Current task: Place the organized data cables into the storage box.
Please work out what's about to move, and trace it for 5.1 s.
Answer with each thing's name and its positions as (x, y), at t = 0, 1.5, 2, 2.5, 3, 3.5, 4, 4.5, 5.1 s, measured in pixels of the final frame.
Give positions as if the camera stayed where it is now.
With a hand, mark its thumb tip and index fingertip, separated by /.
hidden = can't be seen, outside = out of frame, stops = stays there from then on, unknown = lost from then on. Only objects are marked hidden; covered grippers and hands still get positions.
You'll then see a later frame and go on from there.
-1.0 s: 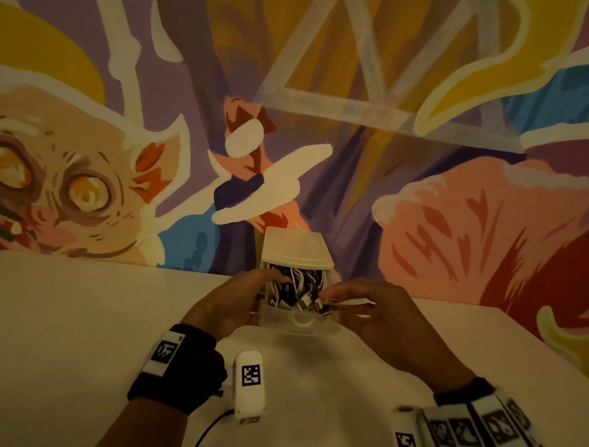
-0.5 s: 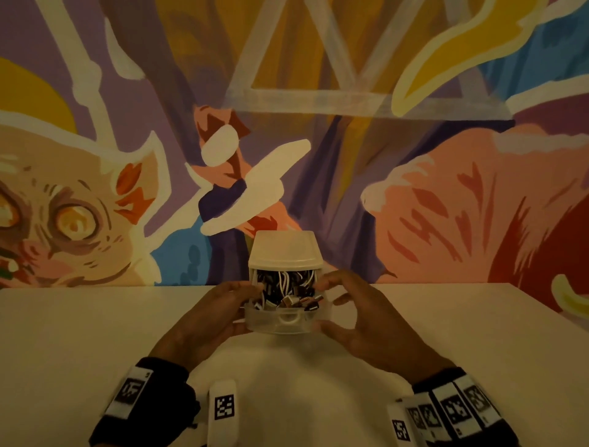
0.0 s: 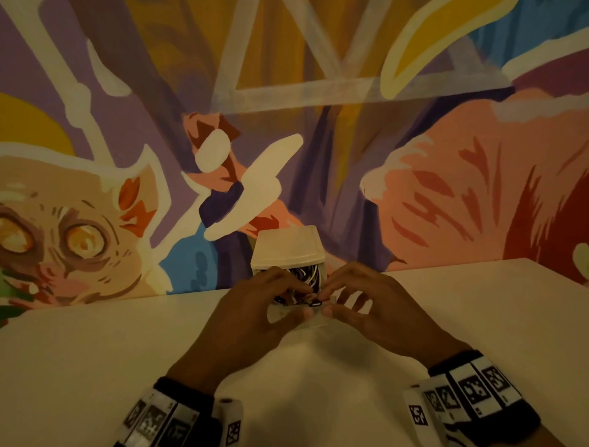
clear plastic drawer: (294, 316) (296, 316) (291, 315) (290, 317) (290, 317) (289, 317) (293, 315) (287, 305) (294, 292)
bundle of black and white data cables: (299, 284) (291, 284) (285, 286) (284, 287) (283, 286) (287, 285) (286, 282) (283, 283) (292, 275)
left hand: (313, 317)/(315, 290) (289, 328)/(289, 290) (270, 327)/(259, 289) (271, 325)/(269, 306) (269, 321)/(272, 302) (271, 321)/(282, 287) (271, 327)/(285, 301) (253, 306)/(278, 269) (270, 303)/(276, 289)
right hand: (324, 315)/(321, 298) (322, 318)/(300, 299) (318, 319)/(301, 291) (316, 320)/(289, 298) (311, 322)/(285, 300) (311, 323)/(288, 307) (313, 322)/(292, 292) (308, 309)/(286, 276) (316, 296)/(310, 280)

